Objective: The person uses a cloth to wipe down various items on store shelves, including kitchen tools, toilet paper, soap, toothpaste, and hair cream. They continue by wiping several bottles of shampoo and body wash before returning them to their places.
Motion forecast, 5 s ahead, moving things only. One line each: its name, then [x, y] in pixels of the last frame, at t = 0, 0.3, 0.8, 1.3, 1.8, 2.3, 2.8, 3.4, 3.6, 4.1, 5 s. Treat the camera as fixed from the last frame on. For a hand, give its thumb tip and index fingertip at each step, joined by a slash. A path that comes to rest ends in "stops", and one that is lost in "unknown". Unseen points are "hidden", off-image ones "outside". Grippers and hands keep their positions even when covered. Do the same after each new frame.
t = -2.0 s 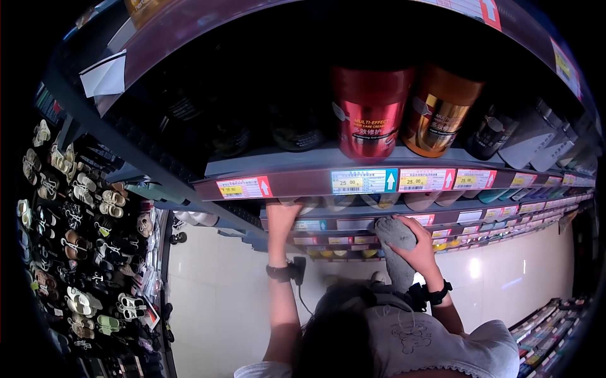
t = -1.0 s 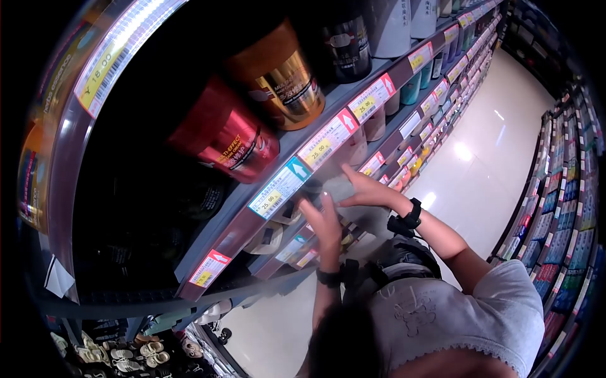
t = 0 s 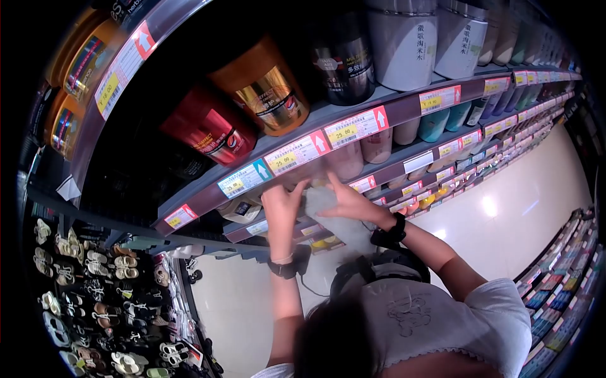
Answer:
gray cleaning cloth: [336, 217] [330, 215] [321, 218] [121, 262] [51, 139] [44, 181] [50, 186] [50, 186] [50, 186] hidden hidden
left hand: [306, 180]/[285, 171] [296, 190]/[279, 189] [312, 233]/[284, 207] [127, 288]/[102, 275] unknown
right hand: [319, 216]/[326, 167] [311, 211]/[315, 177] [305, 221]/[305, 170] [234, 289]/[228, 247] [300, 295]/[305, 265] [399, 247]/[406, 224] [396, 159]/[406, 133] [360, 123]/[359, 109] [365, 138]/[363, 125] [422, 155]/[427, 125] [438, 123]/[427, 100]

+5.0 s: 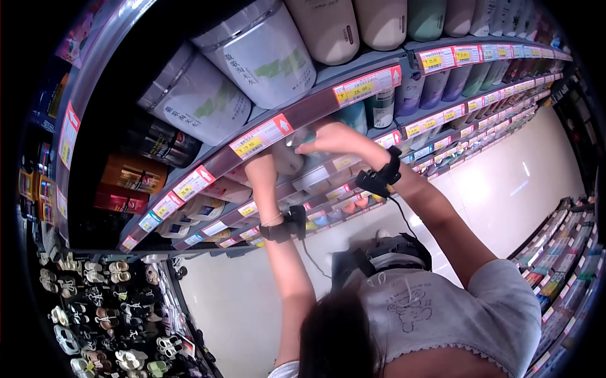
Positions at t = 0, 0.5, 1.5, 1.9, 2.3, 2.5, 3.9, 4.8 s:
left hand: [266, 143]/[260, 133] [264, 138]/[257, 132] [340, 95]/[328, 86] [339, 102]/[319, 94] [372, 120]/[363, 108] [430, 98]/[403, 83] [452, 85]/[438, 84] [490, 77]/[473, 64]
right hand: [296, 148]/[294, 120] [291, 131]/[301, 107] [363, 96]/[367, 76] [367, 116]/[361, 85] [427, 91]/[431, 76] [471, 72]/[475, 67] [460, 84]/[462, 70] [498, 74]/[503, 71]

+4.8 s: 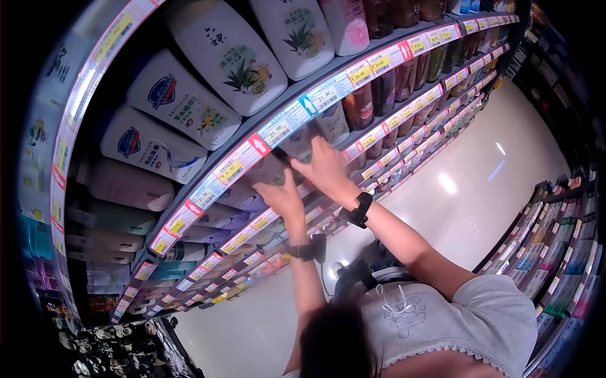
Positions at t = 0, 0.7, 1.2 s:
left hand: [288, 166]/[247, 172] [323, 165]/[297, 161] [374, 130]/[352, 111]
right hand: [293, 160]/[310, 144] [326, 134]/[342, 116] [405, 104]/[418, 82]

